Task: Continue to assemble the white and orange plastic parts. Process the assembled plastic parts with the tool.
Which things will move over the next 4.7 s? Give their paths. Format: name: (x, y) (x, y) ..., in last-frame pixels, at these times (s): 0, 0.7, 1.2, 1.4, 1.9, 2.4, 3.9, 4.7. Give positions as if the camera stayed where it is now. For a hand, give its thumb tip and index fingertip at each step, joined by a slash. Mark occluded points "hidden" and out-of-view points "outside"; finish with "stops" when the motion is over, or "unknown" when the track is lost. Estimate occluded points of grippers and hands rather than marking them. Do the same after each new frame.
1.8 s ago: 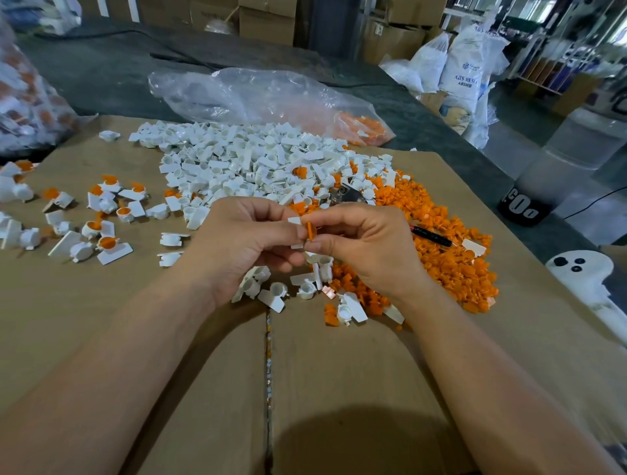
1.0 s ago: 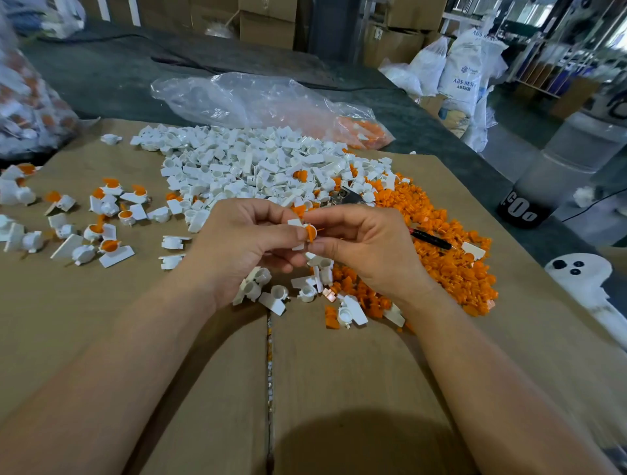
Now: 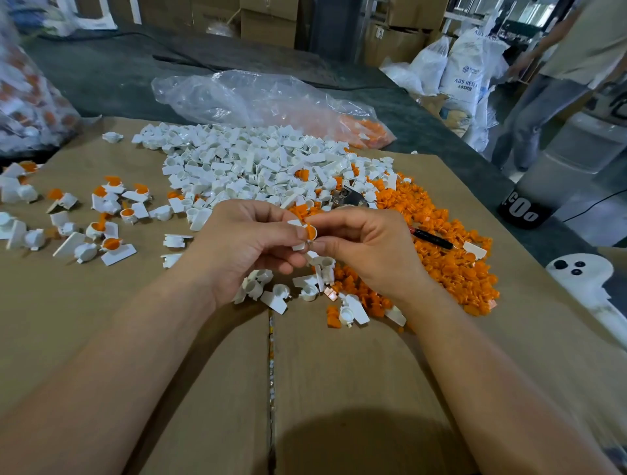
white plastic part with orange cap: (306, 232) (305, 233) (299, 226) (300, 225) (297, 221) (277, 195) (259, 195) (294, 215)
pliers with red and black handles: (351, 199) (351, 199) (351, 199) (364, 220) (367, 214) (345, 196) (311, 218) (363, 214)
left hand: (309, 238)/(303, 234) (309, 241)/(303, 236) (300, 232)/(295, 228) (301, 231)/(298, 226) (298, 227)/(295, 223) (280, 197)/(276, 194) (267, 199)/(266, 198) (287, 204)/(291, 200)
right hand: (311, 243)/(304, 205) (309, 240)/(303, 205) (356, 201)/(366, 175) (364, 242)/(393, 207) (377, 242)/(391, 198) (362, 227)/(352, 187) (335, 244)/(321, 230) (352, 238)/(381, 201)

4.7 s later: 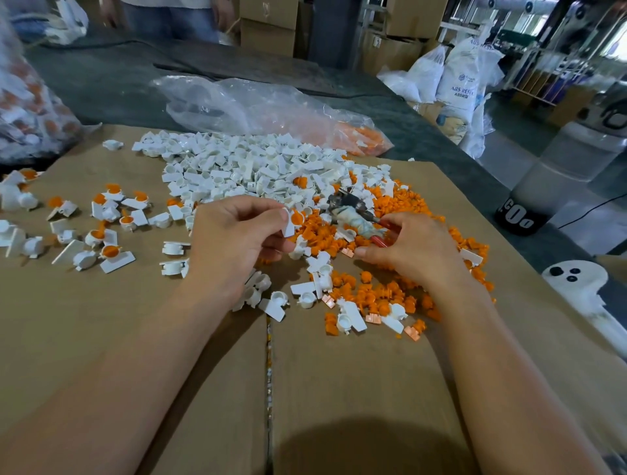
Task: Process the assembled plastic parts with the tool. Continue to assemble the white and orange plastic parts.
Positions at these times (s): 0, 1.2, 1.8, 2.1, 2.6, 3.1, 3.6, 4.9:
white plastic part with orange cap: (292, 222) (307, 237) stops
pliers with red and black handles: (361, 221) (343, 206) stops
left hand: (286, 212)/(289, 208) (300, 224)/(310, 221) (304, 235)/(307, 235) stops
right hand: (350, 245)/(378, 209) (305, 254)/(301, 201) (308, 246)/(308, 207) (308, 246)/(308, 207) (310, 248)/(305, 212) (309, 247)/(305, 215) (307, 249)/(305, 216) (312, 249)/(311, 212)

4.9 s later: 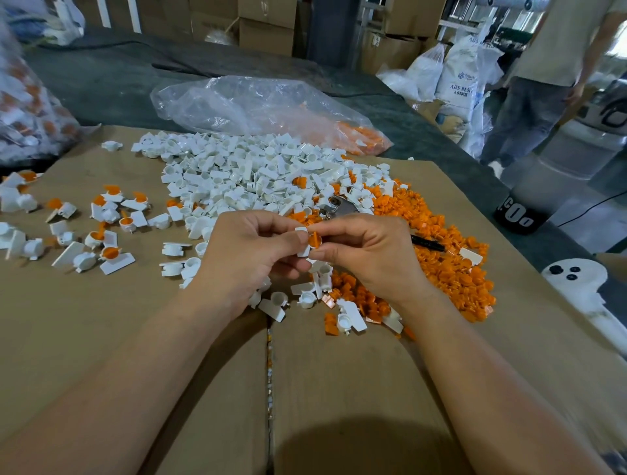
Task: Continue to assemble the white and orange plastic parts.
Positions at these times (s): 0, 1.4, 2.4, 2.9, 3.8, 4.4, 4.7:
white plastic part with orange cap: (311, 240) (93, 207) stops
white plastic part: hidden hidden (266, 217) (285, 217) (304, 233) stops
left hand: (307, 236)/(309, 234) (202, 193)/(204, 189) (267, 218)/(265, 214) (282, 223)/(293, 214) (301, 242)/(308, 222) stops
right hand: (312, 249)/(311, 212) (370, 215)/(375, 200) (329, 255)/(322, 238) (331, 255)/(332, 253) (316, 227)/(314, 214) (308, 233)/(307, 227) (306, 233)/(310, 233)

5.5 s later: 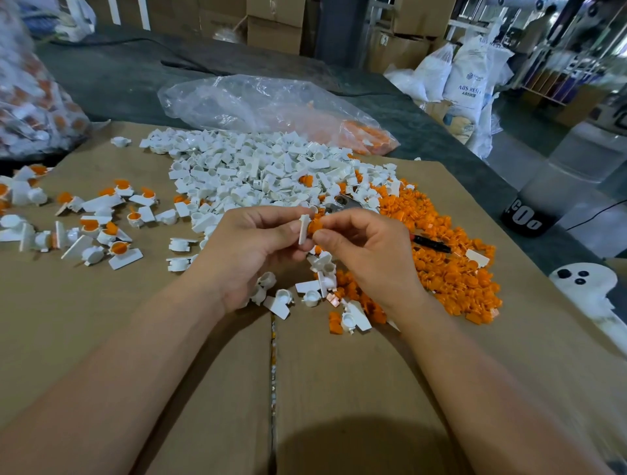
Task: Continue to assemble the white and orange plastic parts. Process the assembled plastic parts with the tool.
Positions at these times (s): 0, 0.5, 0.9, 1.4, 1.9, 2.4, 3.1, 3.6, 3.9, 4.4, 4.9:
pliers with red and black handles: (347, 203) (347, 203) (347, 203) (347, 203) (347, 203) (347, 203) (347, 203) (347, 203) (347, 203) (347, 203) (363, 229)
orange plastic cap: (315, 225) (314, 225) (315, 229) (308, 235) (307, 232) (311, 238) (312, 239) (311, 236) (311, 236) (312, 240) (304, 230)
left hand: (305, 228)/(318, 215) (309, 224)/(306, 222) (310, 234)/(307, 229) (306, 245)/(297, 241) (303, 242)/(296, 236) (309, 248)/(303, 237) (311, 244)/(301, 240) (310, 242)/(300, 236) (311, 242)/(302, 235) (311, 249)/(305, 242) (301, 237)/(296, 232)
right hand: (310, 233)/(312, 222) (314, 233)/(316, 193) (313, 237)/(312, 206) (301, 246)/(298, 209) (304, 252)/(303, 204) (306, 247)/(309, 208) (306, 251)/(307, 214) (311, 250)/(308, 215) (306, 251)/(308, 207) (309, 247)/(310, 207) (362, 260)/(392, 212)

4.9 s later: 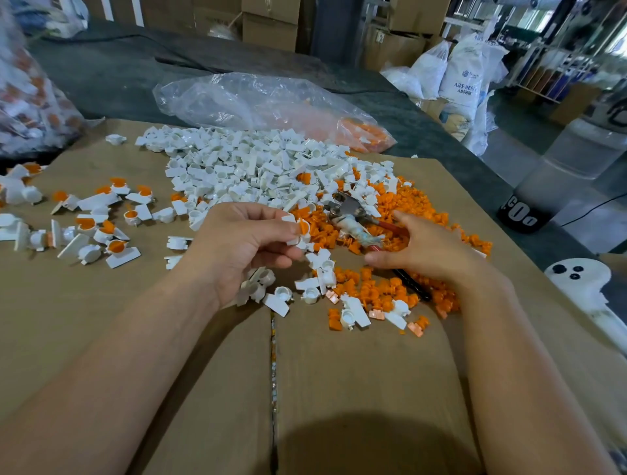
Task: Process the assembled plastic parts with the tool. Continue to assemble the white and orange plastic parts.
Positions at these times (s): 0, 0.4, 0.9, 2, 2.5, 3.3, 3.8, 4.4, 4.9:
pliers with red and black handles: (362, 226) (362, 223) (338, 203) (320, 220) (315, 223) (319, 213) (366, 216) (362, 222) (360, 223)
white plastic part: (292, 221) (290, 219) (266, 192) (261, 192) (257, 197) (262, 194) (157, 171) hidden hidden
orange plastic cap: (303, 227) (300, 222) (279, 191) (274, 190) (269, 195) (275, 191) (144, 169) hidden hidden
left hand: (300, 234)/(295, 229) (298, 227)/(293, 223) (280, 195)/(271, 194) (274, 195)/(269, 195) (270, 199)/(264, 199) (274, 196)/(269, 197) (152, 171)/(171, 181) (253, 216)/(250, 207) (239, 221)/(241, 218)
right hand: (361, 256)/(390, 209) (372, 242)/(379, 204) (353, 235)/(337, 193) (338, 248)/(316, 219) (336, 251)/(316, 237) (330, 244)/(323, 219) (355, 239)/(382, 199) (347, 248)/(378, 215) (346, 240)/(376, 214)

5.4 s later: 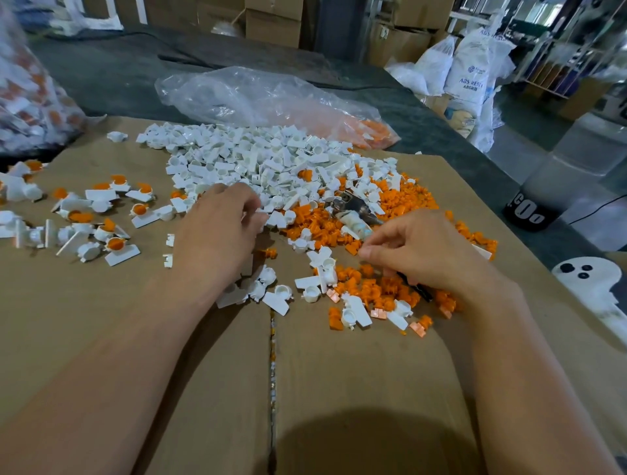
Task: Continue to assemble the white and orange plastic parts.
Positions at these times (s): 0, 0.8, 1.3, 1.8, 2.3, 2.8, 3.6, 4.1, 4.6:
white plastic part: hidden (285, 226) (292, 222) (299, 229) (301, 226) (308, 224) (298, 222) stops
left hand: (261, 203)/(256, 200) (311, 239)/(295, 221) (288, 229)/(303, 206) (300, 242)/(299, 223) (307, 243)/(302, 224) (314, 239)/(312, 222) (302, 235)/(301, 221) (309, 237)/(303, 224) (309, 238)/(304, 227)
right hand: (353, 249)/(356, 251) (346, 242)/(351, 245) (325, 246)/(316, 221) (332, 231)/(327, 214) (307, 231)/(314, 230) (315, 227)/(318, 230) (301, 232)/(305, 212) (306, 243)/(304, 209) (302, 245)/(303, 204)

